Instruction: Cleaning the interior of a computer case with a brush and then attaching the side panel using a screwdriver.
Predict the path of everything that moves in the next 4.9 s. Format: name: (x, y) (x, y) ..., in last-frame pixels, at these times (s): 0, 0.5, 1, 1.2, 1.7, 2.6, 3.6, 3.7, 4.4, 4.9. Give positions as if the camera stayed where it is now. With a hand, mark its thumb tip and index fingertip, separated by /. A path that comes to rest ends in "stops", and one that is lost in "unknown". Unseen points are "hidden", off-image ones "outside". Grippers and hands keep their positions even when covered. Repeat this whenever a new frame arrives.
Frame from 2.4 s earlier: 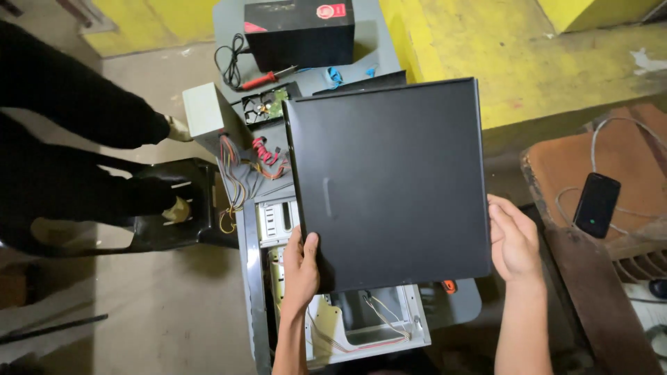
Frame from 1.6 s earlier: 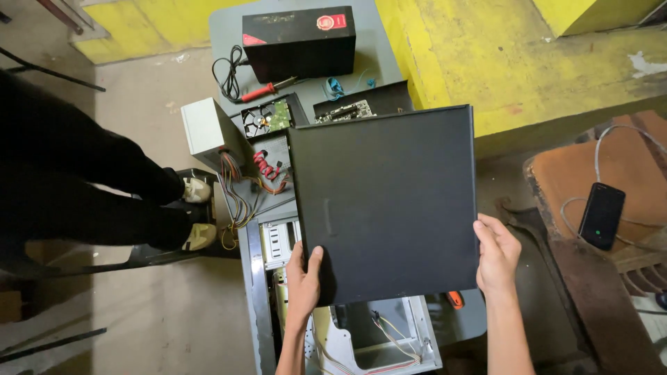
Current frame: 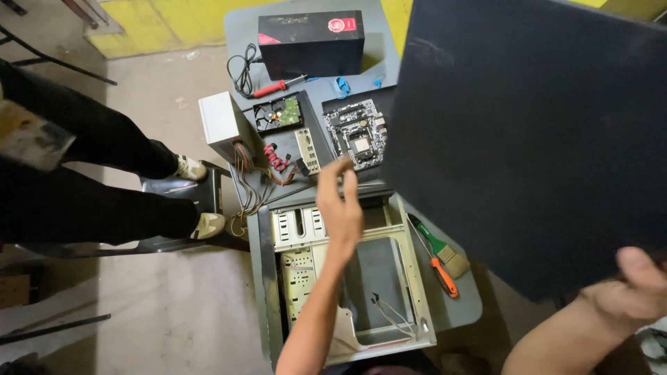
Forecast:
dark gray computer side panel: (537, 141) (487, 167) (393, 190) (365, 199) (378, 219) (362, 257) (355, 259) (354, 260) (406, 237) (443, 223)
left hand: (350, 172)/(352, 157) (333, 188)/(331, 216) (283, 227)/(300, 247) (268, 244)/(286, 267) (293, 272)/(311, 271) (319, 339)/(325, 336) (322, 349)/(330, 341) (320, 351)/(327, 343) (338, 304)/(342, 300) (404, 293)/(401, 285)
right hand: (629, 253)/(626, 260) (586, 232)/(634, 178) (487, 203)/(502, 194) (461, 202)/(467, 187) (442, 159)/(440, 161) (340, 192)/(346, 186) (338, 188)/(339, 187) (334, 192)/(335, 191) (417, 157)/(416, 154) (492, 161)/(490, 169)

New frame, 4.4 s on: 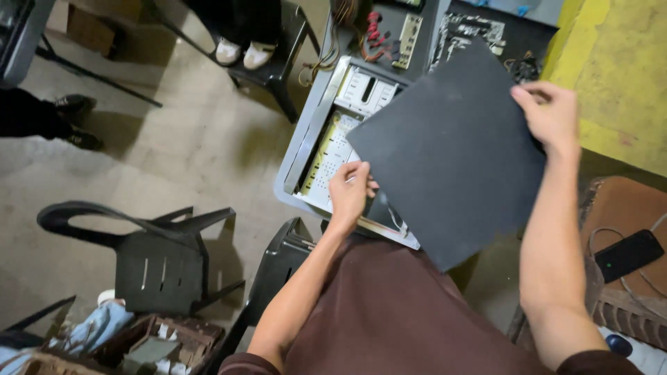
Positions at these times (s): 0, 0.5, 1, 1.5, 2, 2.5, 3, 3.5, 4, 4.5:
dark gray computer side panel: (453, 151) (492, 163) (416, 159) (412, 171) (401, 157) (400, 157) (386, 156) (392, 154) (393, 149) (396, 149)
left hand: (365, 164)/(367, 167) (424, 186)/(423, 184) (334, 173)/(339, 173) (335, 157)/(334, 156) (323, 148)/(321, 150) (316, 153)/(316, 151) (302, 197)/(284, 189) (313, 200)/(286, 178) (315, 199)/(288, 178) (320, 201)/(291, 180)
right hand: (514, 90)/(515, 87) (577, 142)/(568, 149) (489, 156)/(491, 154) (467, 193)/(475, 192) (454, 179)/(460, 179) (455, 175)/(459, 174) (452, 172)/(456, 172) (456, 172)/(460, 171) (465, 169)/(467, 166) (471, 172)/(470, 167)

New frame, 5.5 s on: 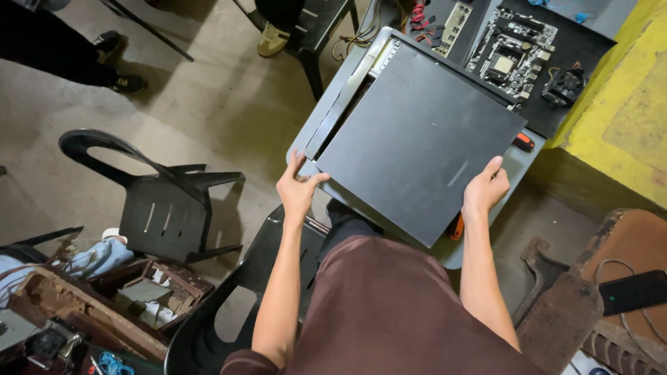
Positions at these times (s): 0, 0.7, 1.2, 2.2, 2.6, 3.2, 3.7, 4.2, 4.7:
dark gray computer side panel: (420, 142) (419, 135) (419, 132) (415, 128) (420, 128) (427, 132) (422, 133) (411, 136) (407, 144)
metal computer case: (412, 138) (412, 138) (412, 138) (412, 138) (415, 128) (423, 130) (420, 131) (412, 134) (410, 143)
left hand: (331, 176)/(296, 151) (336, 169)/(327, 173) (333, 168)/(328, 172) (327, 166)/(316, 167) (351, 106)/(331, 89) (374, 107)/(347, 81) (368, 106)/(344, 82) (376, 110)/(337, 103) (371, 114)/(333, 110)
right hand: (499, 160)/(482, 174) (500, 147)/(485, 163) (489, 144)/(488, 159) (461, 157)/(486, 144) (476, 150)/(497, 139) (553, 154)/(524, 145) (533, 94)/(503, 98) (535, 102)/(534, 91) (523, 107)/(499, 119)

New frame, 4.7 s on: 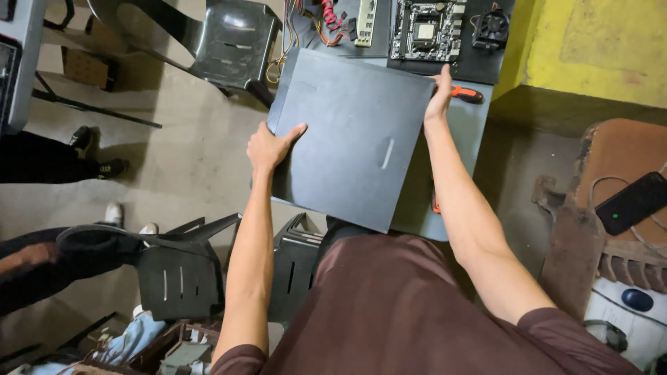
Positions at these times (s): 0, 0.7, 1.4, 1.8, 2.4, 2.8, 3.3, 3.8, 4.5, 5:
dark gray computer side panel: (352, 139) (327, 142) (305, 142) (292, 112) (314, 74) (327, 92) (332, 102) (324, 97) (327, 108) (320, 94)
metal computer case: (350, 139) (371, 135) (360, 151) (342, 150) (334, 122) (326, 148) (321, 160) (321, 156) (318, 167) (313, 161)
left hand: (304, 125)/(274, 132) (307, 156)/(320, 175) (301, 154)/(306, 143) (282, 156)/(286, 149) (281, 99)/(290, 85) (301, 104)/(315, 92) (319, 116)/(327, 99) (329, 114)/(321, 95) (336, 121)/(360, 110) (332, 108)/(359, 106)
right hand: (447, 65)/(431, 84) outside/(341, 29) (304, 20)/(328, 38) (287, 45)/(306, 37) (376, 36)/(390, 45) (410, 90)/(404, 77) (414, 116)/(405, 97) (411, 100)/(399, 98) (422, 98)/(417, 96) (463, 80)/(463, 78)

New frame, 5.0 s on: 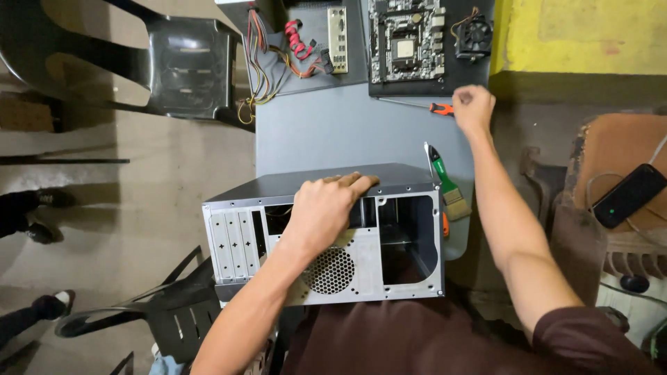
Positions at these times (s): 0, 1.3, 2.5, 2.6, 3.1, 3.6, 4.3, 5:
small screw: hidden (470, 118) (380, 186) stops
left hand: (341, 195)/(368, 185) (372, 189)/(392, 164) (359, 189)/(376, 182) (356, 189)/(376, 180) (358, 189)/(380, 178) (357, 187)/(380, 177) (356, 187)/(379, 177) (354, 188)/(371, 183)
right hand: (455, 95)/(455, 92) (473, 113)/(471, 109) (385, 189)/(394, 190) (384, 187)/(395, 188) (388, 194)/(390, 192) (385, 194)/(389, 189) (380, 199)/(385, 191) (382, 192)/(393, 190)

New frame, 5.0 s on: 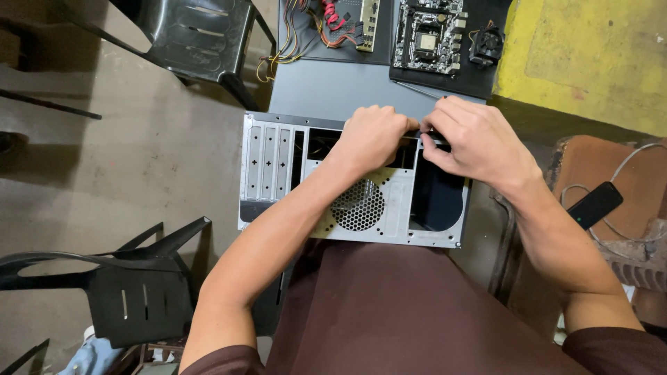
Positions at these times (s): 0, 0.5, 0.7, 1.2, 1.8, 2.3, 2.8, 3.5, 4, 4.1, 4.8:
left hand: (389, 133)/(404, 132) (391, 132)/(404, 133) (392, 132)/(406, 131) (392, 129)/(406, 131) (393, 126)/(413, 129) (393, 130)/(411, 129) (402, 135)/(412, 125) (399, 127)/(425, 115) (396, 129)/(420, 114) (396, 129)/(419, 115) (395, 133)/(418, 121)

